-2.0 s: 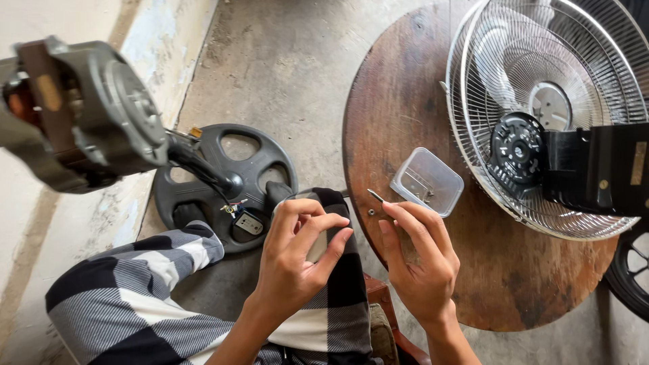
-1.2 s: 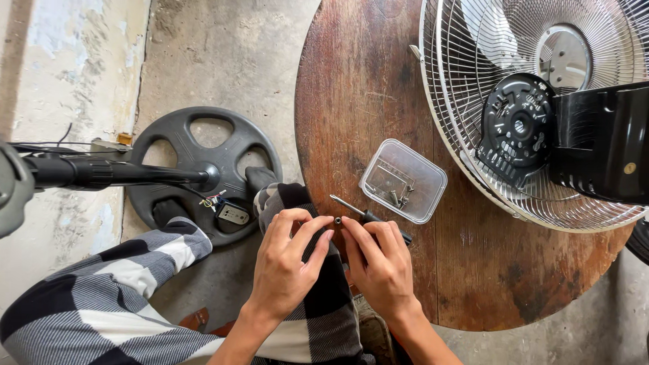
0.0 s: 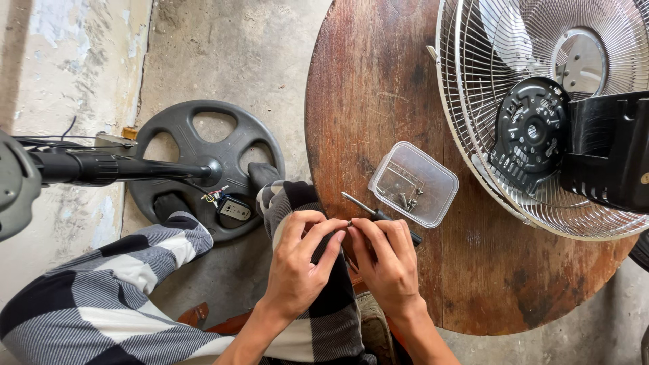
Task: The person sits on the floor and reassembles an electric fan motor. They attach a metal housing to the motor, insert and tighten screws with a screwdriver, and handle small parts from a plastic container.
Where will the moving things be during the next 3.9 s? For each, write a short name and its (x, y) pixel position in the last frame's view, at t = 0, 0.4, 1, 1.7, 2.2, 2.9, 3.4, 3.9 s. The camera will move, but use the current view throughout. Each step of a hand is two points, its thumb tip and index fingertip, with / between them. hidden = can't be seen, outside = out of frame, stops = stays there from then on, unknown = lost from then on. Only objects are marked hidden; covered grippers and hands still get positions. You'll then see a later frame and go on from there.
small metal nut: (349, 223) (330, 240) (235, 278) (69, 289) outside outside stops
left hand: (341, 237)/(340, 222) (318, 253)/(320, 241) (217, 301)/(220, 284) outside outside outside outside outside
right hand: (353, 230)/(359, 218) (334, 245)/(340, 234) (233, 286)/(228, 280) (53, 309)/(22, 302) outside outside outside outside

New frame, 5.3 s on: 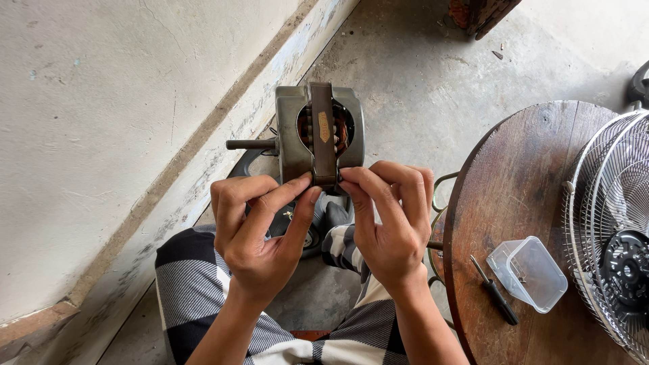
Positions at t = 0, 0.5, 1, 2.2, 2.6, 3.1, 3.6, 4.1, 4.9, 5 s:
left hand: (319, 197)/(304, 181) (319, 195)/(304, 182) (311, 198)/(301, 182) (292, 218)/(301, 177) (291, 218)/(304, 184) (290, 223)/(305, 182) (288, 230)/(300, 178) (296, 227)/(305, 187) (300, 233)/(306, 188) (305, 238)/(306, 190)

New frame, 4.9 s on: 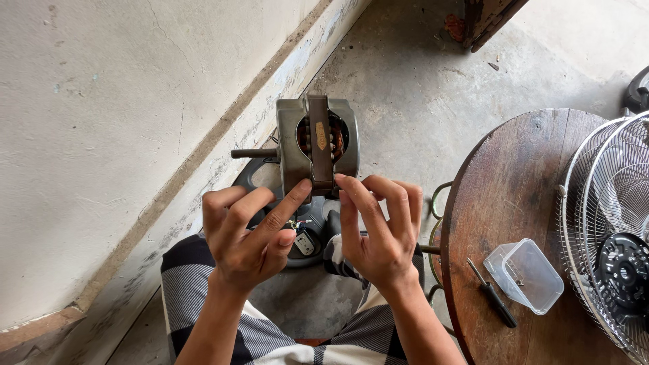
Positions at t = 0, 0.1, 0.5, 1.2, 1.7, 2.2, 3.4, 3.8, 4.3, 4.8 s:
left hand: (295, 232)/(302, 191) (301, 237)/(302, 193) (295, 189)/(290, 180) (308, 189)/(301, 180) (303, 185)/(296, 176) (308, 189)/(301, 179) (313, 207)/(304, 190) (309, 208)/(303, 193) (310, 209)/(302, 189) (312, 215)/(298, 187)

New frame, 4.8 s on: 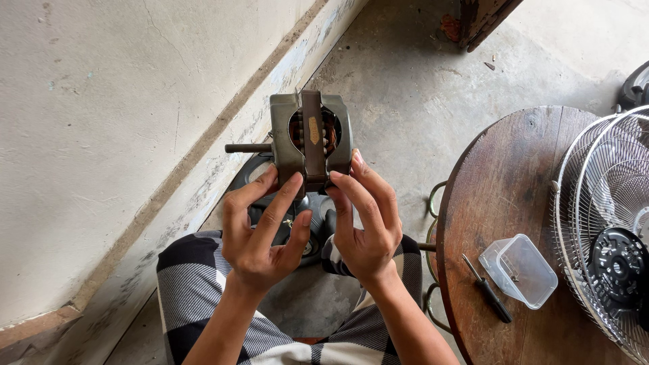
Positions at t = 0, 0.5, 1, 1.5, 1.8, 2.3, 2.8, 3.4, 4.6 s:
left hand: (309, 209)/(295, 181) (303, 204)/(299, 183) (305, 211)/(293, 178) (304, 210)/(299, 182) (300, 215)/(298, 183) (303, 214)/(298, 182) (298, 218)/(298, 185) (302, 216)/(299, 185) (307, 235)/(297, 208)
right hand: (335, 187)/(338, 174) (337, 187)/(336, 169) (333, 186)/(337, 170) (335, 186)/(335, 171) (339, 185)/(337, 169) (336, 184)/(334, 169) (337, 184)/(335, 169) (337, 184)/(336, 170) (356, 215)/(364, 187)

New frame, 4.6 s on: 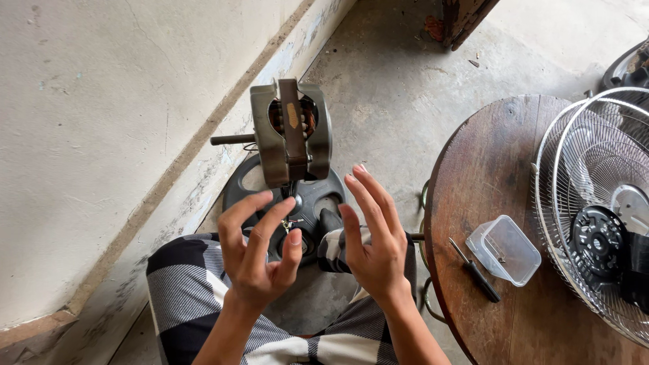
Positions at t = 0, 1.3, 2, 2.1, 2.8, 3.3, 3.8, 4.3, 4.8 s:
black-handled screwdriver: (474, 270) (494, 275) (494, 276) (491, 275) (430, 260) (347, 258) (264, 236) (199, 205) (192, 189)
left hand: (295, 229)/(285, 203) (475, 300)/(475, 280) (475, 295)/(469, 275) (472, 292)/(467, 275) (413, 266)/(407, 257) (340, 265)/(338, 252) (270, 247)/(268, 231) (219, 215)/(209, 194) (217, 205)/(205, 180)
right hand: (343, 207)/(349, 179) (491, 304)/(501, 289) (487, 303)/(493, 290) (484, 302)/(491, 289) (416, 297)/(423, 277) (344, 292)/(351, 265) (330, 244)/(328, 221) (320, 192)/(318, 169) (310, 178)/(307, 160)

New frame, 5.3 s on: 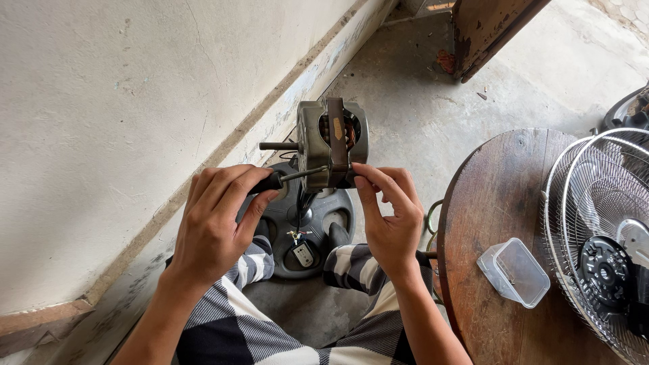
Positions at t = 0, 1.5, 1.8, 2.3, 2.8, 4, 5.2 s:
black-handled screwdriver: (277, 179) (275, 164) (276, 166) (277, 165) (279, 170) stops
left hand: (275, 199)/(268, 176) (273, 186)/(270, 162) (274, 188)/(270, 164) (277, 185)/(270, 160) (276, 189)/(274, 163) (283, 189)/(277, 164) (279, 179)/(280, 165)
right hand: (356, 180)/(356, 165) (355, 173)/(358, 160) (358, 171)/(360, 159) (360, 165)/(361, 156) (358, 167)/(358, 156) (358, 169)/(358, 158) (362, 163)/(361, 155)

